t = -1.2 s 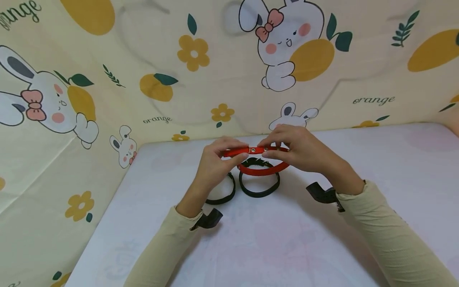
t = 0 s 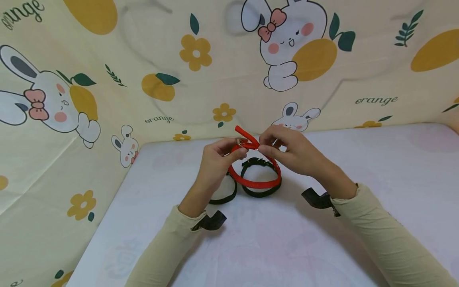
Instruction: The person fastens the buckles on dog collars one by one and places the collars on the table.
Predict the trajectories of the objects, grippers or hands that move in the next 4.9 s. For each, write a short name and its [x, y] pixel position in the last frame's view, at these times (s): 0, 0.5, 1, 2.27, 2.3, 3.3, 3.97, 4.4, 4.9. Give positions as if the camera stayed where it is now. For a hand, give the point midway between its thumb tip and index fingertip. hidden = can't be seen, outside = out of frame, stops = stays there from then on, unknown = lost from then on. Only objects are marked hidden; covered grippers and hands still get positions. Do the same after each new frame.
red dog collar: [255, 165] [258, 168] [262, 165] [260, 169] [260, 169] [260, 160] [263, 157] [266, 157] [265, 160]
left hand: [250, 146] [257, 152] [259, 153] [257, 151] [257, 151] [246, 141] [242, 139] [240, 139] [256, 150]
right hand: [264, 150] [255, 144] [262, 143] [265, 149] [265, 149] [259, 148] [264, 147] [266, 146] [262, 153]

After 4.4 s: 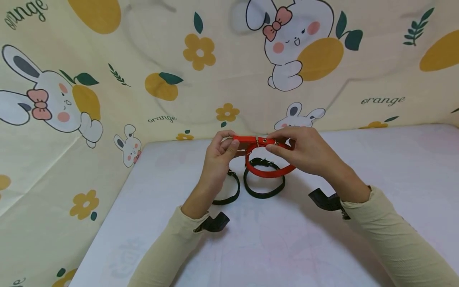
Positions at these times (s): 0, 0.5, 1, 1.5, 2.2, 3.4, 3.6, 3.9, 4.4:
red dog collar: [270, 158] [269, 161] [269, 163] [270, 160] [267, 159] [265, 153] [264, 151] [262, 148] [253, 152]
left hand: [244, 139] [260, 151] [254, 146] [250, 143] [249, 139] [253, 142] [250, 141] [245, 139] [250, 142]
right hand: [270, 146] [266, 154] [268, 151] [271, 147] [270, 142] [271, 140] [274, 139] [276, 137] [271, 139]

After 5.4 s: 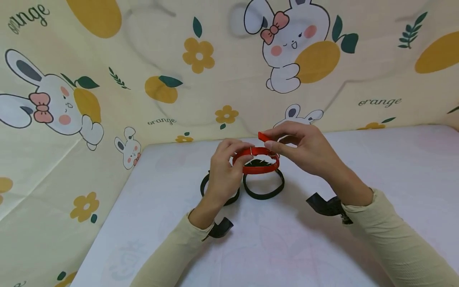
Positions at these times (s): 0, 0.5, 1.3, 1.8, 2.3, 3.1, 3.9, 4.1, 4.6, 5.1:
red dog collar: [256, 159] [255, 165] [256, 168] [255, 158] [261, 152] [267, 149] [304, 164] [308, 168] [310, 174] [311, 176]
left hand: [257, 151] [256, 151] [259, 151] [251, 142] [243, 138] [251, 141] [286, 161] [291, 165] [295, 172] [285, 162]
right hand: [269, 142] [270, 147] [266, 154] [265, 149] [273, 141] [285, 136] [324, 161] [326, 165] [326, 172] [329, 168]

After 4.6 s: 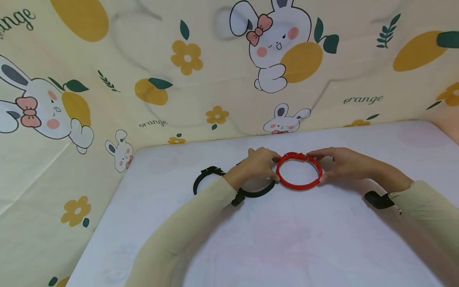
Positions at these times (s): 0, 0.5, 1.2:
black dog collar: [212, 185] [212, 185] [198, 195]
left hand: [285, 169] [275, 160] [209, 146]
right hand: [315, 168] [317, 164] [328, 128]

